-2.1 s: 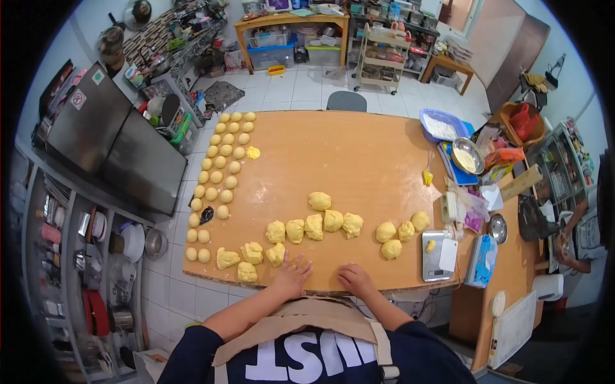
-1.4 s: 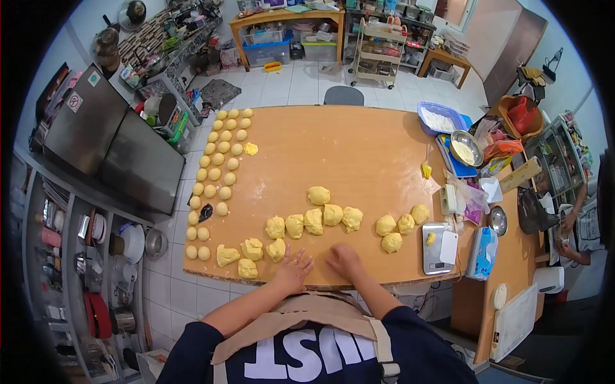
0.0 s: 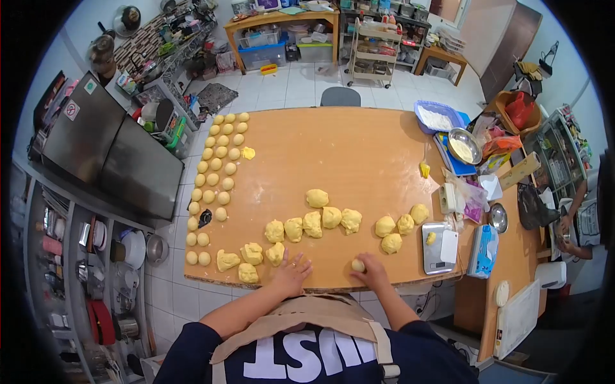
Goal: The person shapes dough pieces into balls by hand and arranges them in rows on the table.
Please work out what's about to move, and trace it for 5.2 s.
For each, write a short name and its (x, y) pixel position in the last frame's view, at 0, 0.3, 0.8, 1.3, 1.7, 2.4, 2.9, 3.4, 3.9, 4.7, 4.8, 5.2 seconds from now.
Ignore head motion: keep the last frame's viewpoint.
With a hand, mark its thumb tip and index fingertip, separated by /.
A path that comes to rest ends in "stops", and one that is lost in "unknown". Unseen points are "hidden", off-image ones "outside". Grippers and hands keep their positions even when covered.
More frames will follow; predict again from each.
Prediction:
yellow dough ball: (358, 265) (350, 270) (349, 275) (304, 252) (299, 254) (283, 270) (295, 259) (303, 265) (302, 273) (288, 259) (288, 260) (280, 258)
right hand: (351, 274)/(358, 258) (342, 282)/(347, 263) (345, 287)/(351, 268) (320, 274)/(326, 261) (318, 265)/(311, 252) (313, 272)/(306, 266) (323, 264)/(315, 258) (332, 265)/(320, 256) (328, 270)/(325, 262) (313, 265)/(313, 254) (310, 264)/(310, 254) (357, 221)/(376, 225)

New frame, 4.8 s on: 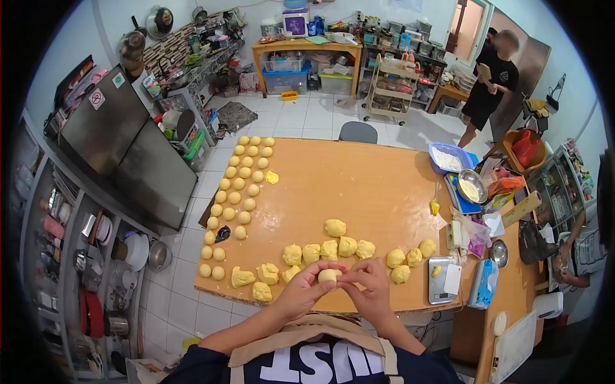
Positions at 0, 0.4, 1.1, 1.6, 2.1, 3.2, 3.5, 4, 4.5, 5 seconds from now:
yellow dough ball: (329, 277) (313, 278) (282, 264) (248, 246) (244, 240) (239, 246) stops
yellow dough piece: (365, 250) (365, 250) (365, 250) (364, 248) (364, 251) (361, 285) (363, 292) (368, 286) (366, 280) (360, 282)
left hand: (333, 279)/(339, 266) (315, 273)/(319, 269) (286, 262)/(286, 255) (251, 253)/(250, 241) (248, 246)/(245, 236) (259, 256)/(252, 241) (273, 280)/(269, 268) (283, 298)/(282, 289) (287, 298)/(288, 290) (289, 302)/(289, 295)
right hand: (339, 285)/(341, 276) (388, 248)/(402, 252) (338, 261)/(342, 259) (356, 265)/(363, 244) (367, 257)/(369, 248) (380, 261)/(383, 248) (354, 306)/(351, 293) (363, 296)/(366, 285) (360, 277)/(363, 269) (355, 269)/(359, 263)

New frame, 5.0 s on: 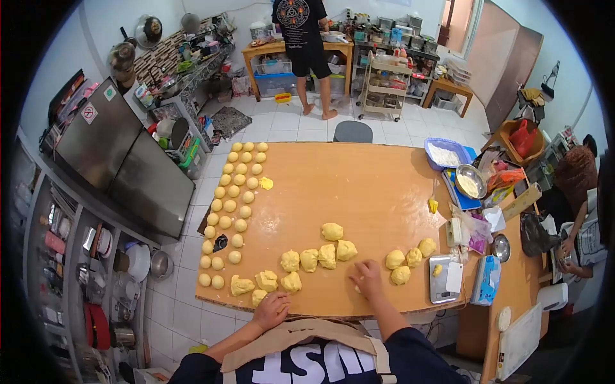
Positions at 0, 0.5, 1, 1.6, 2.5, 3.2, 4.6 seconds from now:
left hand: (288, 309)/(288, 302) (274, 318)/(272, 312) (257, 339)/(249, 340) (257, 324)/(251, 324) stops
right hand: (354, 273)/(357, 267) (346, 277)/(350, 272) (337, 291)/(339, 284) (352, 304)/(356, 298) (362, 292)/(368, 288) (337, 295)/(339, 291) (355, 297)/(360, 289)

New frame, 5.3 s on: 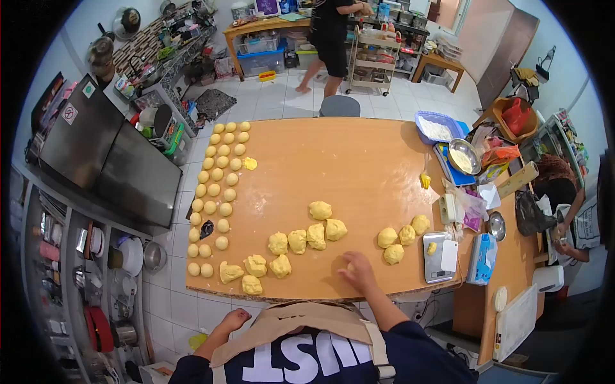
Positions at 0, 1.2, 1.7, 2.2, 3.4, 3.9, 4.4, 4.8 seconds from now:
yellow dough piece: (351, 268) hidden (359, 276) (359, 267) (204, 308) (175, 316) (155, 298) (151, 300)
left hand: (251, 317)/(246, 316) (251, 317)/(247, 317) (252, 317)/(247, 315) (254, 319)/(250, 319) (200, 270)/(235, 281) (167, 278)/(201, 277) (156, 283)/(177, 279) (159, 280)/(178, 283)
right hand: (344, 264)/(348, 255) (339, 278)/(343, 274) (351, 280)/(357, 272) (347, 273)/(355, 260) (219, 316)/(210, 306) (201, 321)/(190, 312) (182, 304)/(170, 298) (175, 305)/(162, 299)

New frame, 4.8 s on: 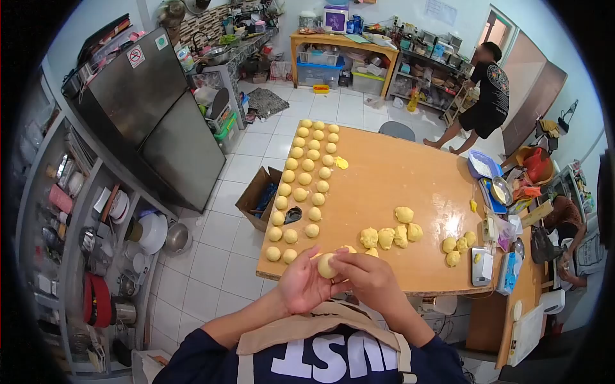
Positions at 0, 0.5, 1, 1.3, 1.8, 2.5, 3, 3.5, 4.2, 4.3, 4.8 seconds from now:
yellow dough piece: (328, 265) (327, 274) (338, 263) (336, 268) (291, 254) (306, 250) (313, 248) (317, 243) stops
yellow dough piece: (314, 258) (314, 258) (314, 258) (314, 258) (314, 258) (347, 238) (442, 261) (429, 265) stops
left hand: (317, 246)/(348, 249) (320, 257)/(342, 247) (327, 254)/(349, 248) (325, 263)/(345, 251) (283, 248)/(291, 241) (306, 264)/(305, 245) (320, 258)/(316, 239) (350, 267)/(349, 253) (380, 274)/(379, 265) (385, 280)/(383, 273) (388, 275)/(386, 270)
right hand: (345, 272)/(334, 264) (345, 279)/(339, 273) (353, 278)/(352, 265) (351, 276)/(350, 267) (341, 240)/(342, 226) (348, 244)/(351, 229) (443, 262)/(450, 258) (433, 255)/(437, 245) (418, 282)/(419, 270) (424, 271)/(426, 261) (424, 259)/(427, 250)

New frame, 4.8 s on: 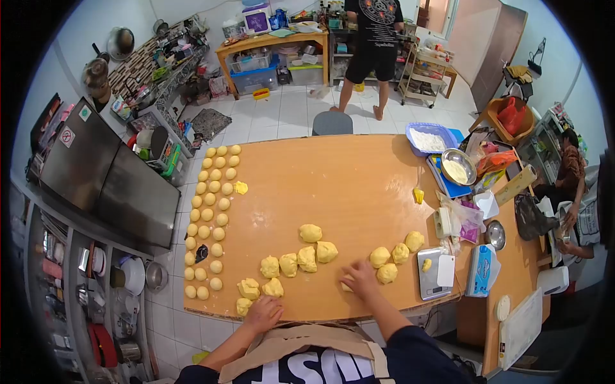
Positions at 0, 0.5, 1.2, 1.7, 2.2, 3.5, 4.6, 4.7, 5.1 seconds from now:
left hand: (282, 310)/(280, 305) (277, 312)/(275, 308) (256, 248)/(241, 225) (257, 199)/(241, 187) (332, 289)/(334, 257) (296, 323)/(295, 302) stops
right hand: (341, 283)/(344, 271) (343, 294)/(347, 271) (349, 290)/(364, 271) (346, 292)/(363, 271) (336, 259)/(355, 238) (323, 306)/(319, 289) (348, 287)/(350, 278) (331, 284)/(334, 276) (340, 280)/(343, 272)

